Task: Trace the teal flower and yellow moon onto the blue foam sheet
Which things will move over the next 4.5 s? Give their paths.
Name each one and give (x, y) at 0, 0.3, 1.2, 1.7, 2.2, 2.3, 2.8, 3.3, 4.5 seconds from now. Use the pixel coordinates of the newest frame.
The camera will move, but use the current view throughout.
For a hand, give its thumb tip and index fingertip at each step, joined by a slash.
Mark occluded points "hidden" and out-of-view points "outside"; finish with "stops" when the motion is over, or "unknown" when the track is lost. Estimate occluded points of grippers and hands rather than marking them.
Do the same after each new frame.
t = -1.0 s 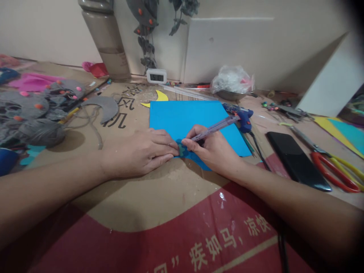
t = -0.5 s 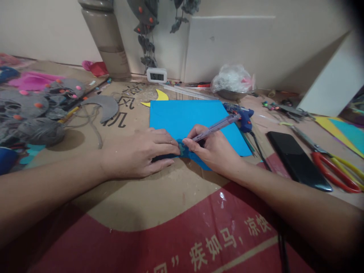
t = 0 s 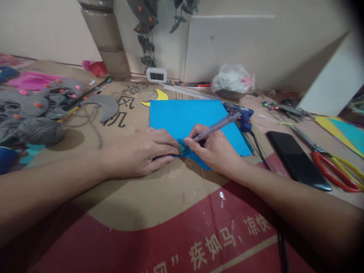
left hand: (173, 161)/(182, 157) (173, 159)/(183, 157) (172, 158)/(182, 156) (172, 158)/(182, 157) (172, 158)/(182, 156) (172, 158)/(182, 157) (172, 158)/(181, 156) (172, 158)/(182, 156) (168, 156)/(178, 159)
right hand: (184, 139)/(191, 145) (186, 139)/(192, 146) (184, 141)/(191, 148) (183, 143)/(189, 149) (182, 145)/(188, 150) (183, 145)/(188, 150) (183, 146)/(189, 151) (182, 147)/(189, 152) (180, 149)/(187, 153)

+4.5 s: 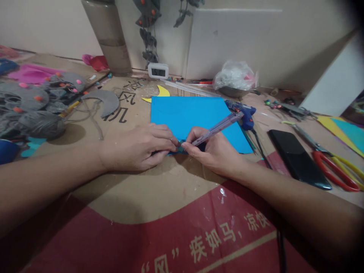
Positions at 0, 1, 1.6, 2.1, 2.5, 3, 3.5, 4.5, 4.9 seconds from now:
left hand: (169, 152)/(179, 155) (168, 150)/(178, 156) (168, 150)/(179, 157) (163, 150)/(178, 155) (159, 149)/(177, 154) (159, 149)/(176, 155) (160, 149)/(175, 156) (163, 152)/(181, 154) (167, 151)/(181, 152)
right hand: (181, 145)/(188, 150) (180, 144)/(186, 149) (178, 145)/(184, 149) (177, 147)/(184, 149) (178, 147)/(183, 149) (177, 148)/(183, 149) (179, 144)/(186, 147) (186, 134)/(194, 142) (185, 135)/(192, 143)

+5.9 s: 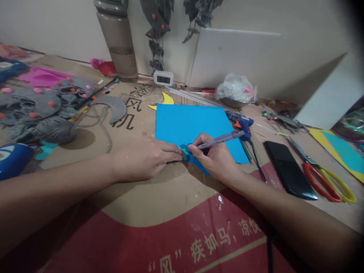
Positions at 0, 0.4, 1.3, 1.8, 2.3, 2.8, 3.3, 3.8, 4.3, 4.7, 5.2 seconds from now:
translucent purple pen: (216, 141) (216, 141) (214, 140) (213, 139) (212, 135) (212, 130) (209, 133) (209, 132) (210, 131) (211, 131) (215, 128)
right hand: (187, 146)/(195, 152) (187, 145)/(195, 152) (186, 145)/(192, 150) (185, 143)/(191, 149) (185, 142)/(191, 148) (185, 139)/(191, 145) (183, 141)/(188, 148) (183, 141)/(189, 147) (184, 140)/(190, 147) (186, 140)/(192, 147) (187, 135)/(193, 142)

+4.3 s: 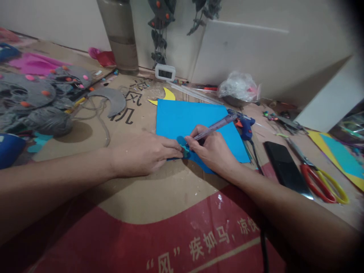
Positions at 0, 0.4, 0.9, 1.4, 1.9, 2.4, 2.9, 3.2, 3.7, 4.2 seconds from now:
translucent purple pen: (212, 129) (213, 129) (218, 125) (210, 130) (209, 131) (205, 129) (203, 128) (203, 127) (203, 127) (212, 140)
right hand: (185, 137)/(191, 144) (187, 137)/(193, 145) (189, 132)/(195, 139) (184, 138)/(190, 144) (183, 138)/(188, 144) (182, 135)/(188, 142) (181, 135)/(186, 142) (180, 136)/(185, 143) (180, 136)/(186, 144) (187, 137)/(185, 133)

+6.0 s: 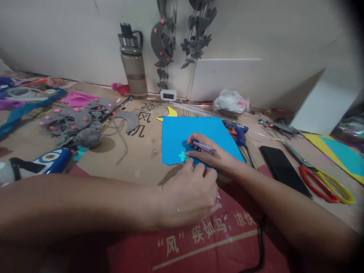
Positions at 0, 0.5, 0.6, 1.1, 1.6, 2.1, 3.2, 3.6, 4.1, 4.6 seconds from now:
translucent purple pen: (203, 147) (204, 148) (204, 147) (204, 148) (211, 144) (202, 134) (200, 135) (198, 136) stops
left hand: (219, 205)/(206, 185) (219, 207)/(200, 173) (219, 206)/(199, 172) (220, 204)/(205, 174) (220, 202)/(207, 175) (215, 198)/(205, 174) (219, 201)/(204, 174) (215, 196)/(206, 173) (216, 200)/(204, 174) (214, 201)/(204, 176)
right hand: (188, 153)/(189, 146) (188, 153)/(189, 147) (188, 153)/(189, 147) (188, 152)/(188, 146) (190, 138)/(189, 137) (183, 142)/(187, 146) (181, 147)/(185, 150) stops

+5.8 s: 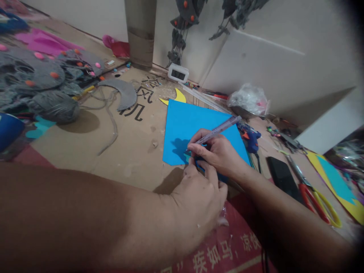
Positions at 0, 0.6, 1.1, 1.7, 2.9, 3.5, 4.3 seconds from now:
translucent purple pen: (214, 133) (214, 134) (214, 134) (214, 135) (213, 135) (212, 135) (216, 150)
right hand: (186, 146)/(190, 150) (186, 148)/(190, 151) (186, 148)/(190, 151) (186, 148)/(190, 151) (188, 152)/(191, 154) (187, 154)/(191, 156) (196, 156)/(198, 142)

